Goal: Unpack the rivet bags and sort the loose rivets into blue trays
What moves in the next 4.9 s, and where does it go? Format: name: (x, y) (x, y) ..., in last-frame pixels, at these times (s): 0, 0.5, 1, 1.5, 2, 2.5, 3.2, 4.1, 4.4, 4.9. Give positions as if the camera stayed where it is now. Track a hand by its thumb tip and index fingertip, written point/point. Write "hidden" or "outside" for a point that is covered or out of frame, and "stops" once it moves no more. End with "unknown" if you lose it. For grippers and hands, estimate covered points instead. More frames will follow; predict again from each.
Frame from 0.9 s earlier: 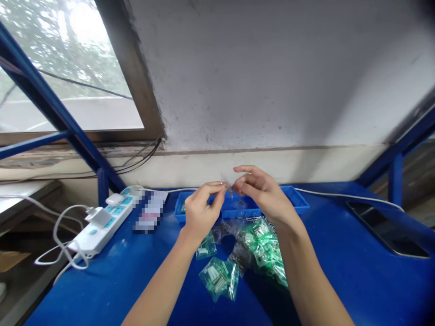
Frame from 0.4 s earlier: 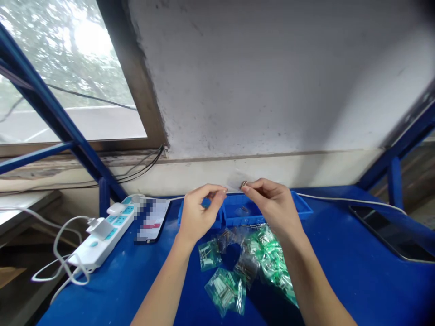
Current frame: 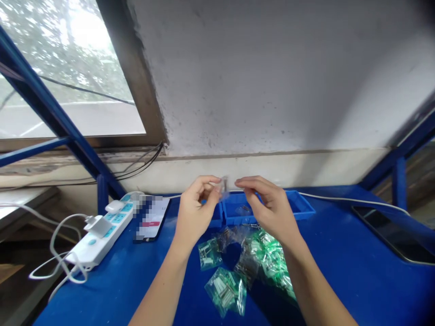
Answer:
small clear rivet bag: (224, 186) (264, 169) hidden hidden hidden hidden hidden hidden hidden hidden
small green rivet bag: hidden hidden hidden (260, 239) (266, 237) (221, 235) (219, 245) (219, 235) (195, 205) (198, 211)
left hand: (222, 189)/(223, 186) (234, 207)/(241, 200) (220, 243)/(226, 245) (218, 243)/(223, 246) (224, 242)/(230, 245) (211, 235)/(212, 238) (215, 236)/(219, 240) (213, 239)/(214, 245) (196, 213)/(198, 215) (220, 246)/(221, 242)
right hand: (246, 189)/(233, 187) (268, 177)/(267, 175) (273, 241)/(273, 224) (267, 238)/(269, 231) (260, 234)/(260, 230) (235, 250)/(223, 243) (235, 252)/(225, 251) (234, 252)/(222, 247) (264, 232)/(260, 233) (254, 239)/(249, 239)

